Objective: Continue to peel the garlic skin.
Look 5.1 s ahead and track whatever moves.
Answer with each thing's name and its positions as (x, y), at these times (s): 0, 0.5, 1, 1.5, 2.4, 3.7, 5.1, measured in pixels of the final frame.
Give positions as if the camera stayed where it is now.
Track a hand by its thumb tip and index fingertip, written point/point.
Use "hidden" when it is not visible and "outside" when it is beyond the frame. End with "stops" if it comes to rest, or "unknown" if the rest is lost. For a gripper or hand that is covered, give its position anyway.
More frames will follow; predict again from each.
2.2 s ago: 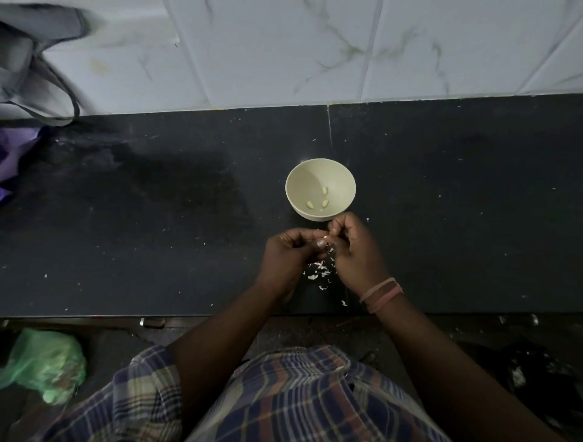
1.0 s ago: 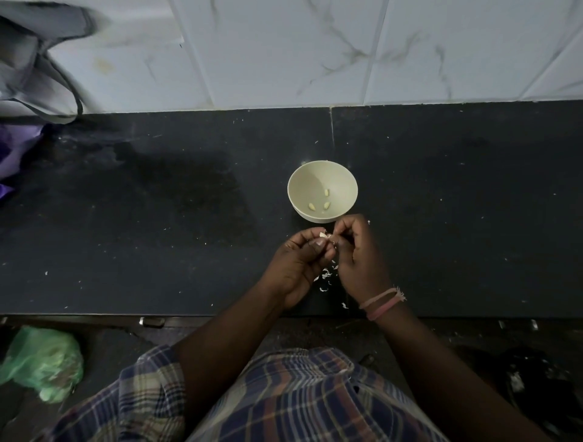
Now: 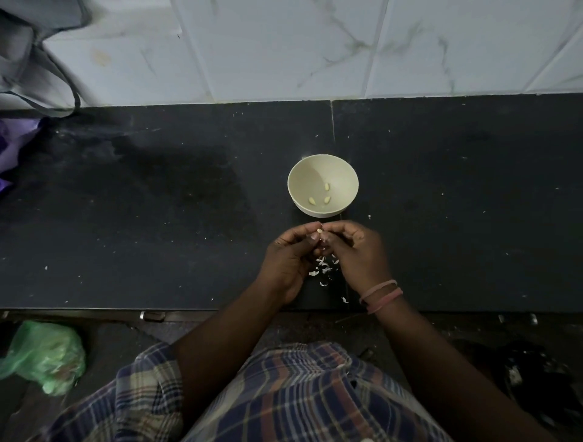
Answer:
left hand: (319, 239)/(322, 229) (317, 231)/(324, 231) (316, 234)/(321, 241) (319, 234)/(325, 240) (309, 234)/(314, 236) (320, 234)/(323, 237) (309, 240)/(311, 237)

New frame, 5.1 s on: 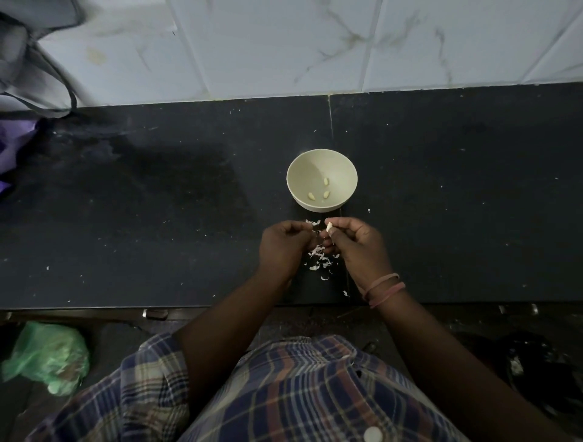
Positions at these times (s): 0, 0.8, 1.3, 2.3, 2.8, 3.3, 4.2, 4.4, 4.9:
left hand: (309, 235)/(312, 231) (317, 227)/(323, 233) (322, 226)/(323, 238) (319, 228)/(323, 237) (302, 231)/(311, 238) (320, 231)/(325, 229) (323, 225)/(326, 225) (324, 226)/(326, 224) (326, 228)/(331, 227)
right hand: (332, 231)/(326, 222) (331, 233)/(322, 222) (332, 231)/(324, 222) (329, 233)/(325, 227) (331, 231)/(330, 221) (331, 232)/(331, 225) (332, 227)/(328, 228) (330, 226)/(328, 229) (335, 227)/(334, 231)

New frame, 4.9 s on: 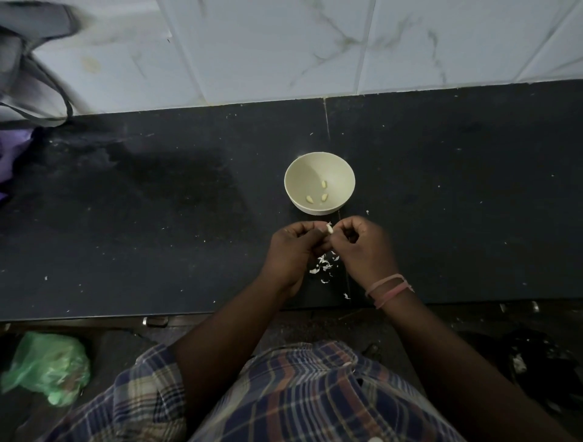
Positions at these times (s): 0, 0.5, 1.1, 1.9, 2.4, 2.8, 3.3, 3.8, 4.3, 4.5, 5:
small garlic clove: (330, 229) (329, 231) (321, 232) (313, 225) (318, 225) (322, 232) (322, 232) (311, 229) (313, 224) (316, 223) (320, 222)
left hand: (325, 231)/(330, 229) (327, 234)/(330, 227) (318, 234)/(314, 221) (311, 230)/(314, 222) (317, 232)/(317, 223) (318, 236)/(322, 229) (320, 233)/(323, 226) (310, 233)/(309, 220) (311, 231)/(308, 221) stops
right hand: (334, 230)/(333, 234) (336, 231)/(335, 233) (339, 219)/(343, 234) (318, 225)/(317, 226) (321, 227)/(319, 232) (328, 232)/(323, 238) (342, 229)/(332, 236) (345, 235)/(329, 231) (334, 225)/(325, 217) (327, 221)/(314, 211) (328, 222)/(324, 221)

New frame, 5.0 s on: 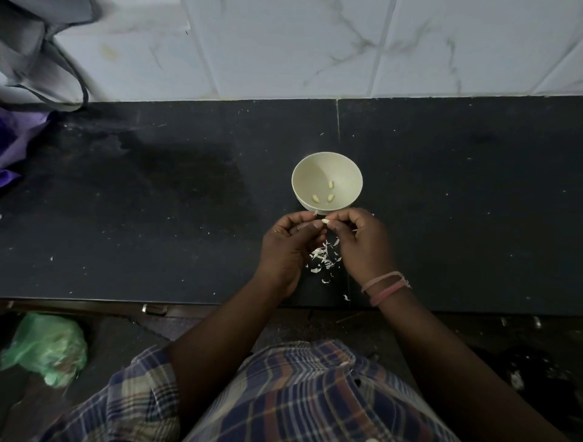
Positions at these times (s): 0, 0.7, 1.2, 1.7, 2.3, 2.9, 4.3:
left hand: (319, 228)/(316, 217) (320, 227)/(312, 210) (315, 228)/(317, 216) (316, 227)/(318, 217) (317, 221)/(319, 210) (319, 222)/(317, 207) (317, 220)/(319, 205)

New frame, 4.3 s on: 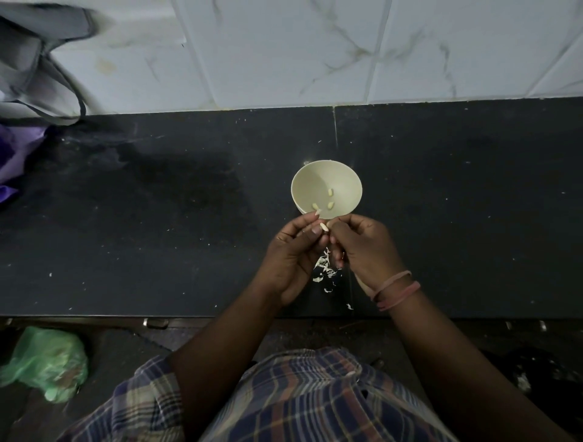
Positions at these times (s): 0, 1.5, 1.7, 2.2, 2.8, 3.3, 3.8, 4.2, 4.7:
small garlic clove: (324, 227) (338, 218) (336, 210) (323, 197) stops
garlic clove with papery skin: hidden hidden hidden hidden (359, 241) (359, 241) (356, 242) (343, 243) (329, 243)
left hand: (318, 230)/(320, 215) (313, 239)/(314, 232) (312, 243)/(317, 238) (312, 252)/(321, 240) (303, 237)/(323, 242) (325, 246)/(342, 246) (307, 243)/(317, 242) (315, 253)/(318, 247) (323, 244)/(329, 245)
right hand: (332, 224)/(327, 234) (343, 220)/(348, 216) (344, 215)/(349, 209) (344, 212)/(339, 205) (301, 259)/(294, 241) (329, 251)/(326, 233) (361, 241)/(360, 239) (343, 248)/(339, 244) (335, 249)/(330, 244)

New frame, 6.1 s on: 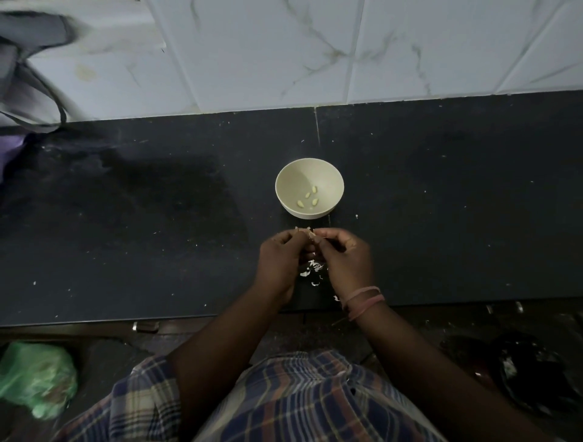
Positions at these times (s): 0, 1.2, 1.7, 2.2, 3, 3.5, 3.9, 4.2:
left hand: (308, 240)/(315, 240) (304, 249)/(305, 243) (313, 240)/(314, 237) (313, 241)/(311, 231) (312, 241)/(310, 234) (304, 240)/(304, 234) (310, 240)/(312, 235) (316, 245)/(315, 241)

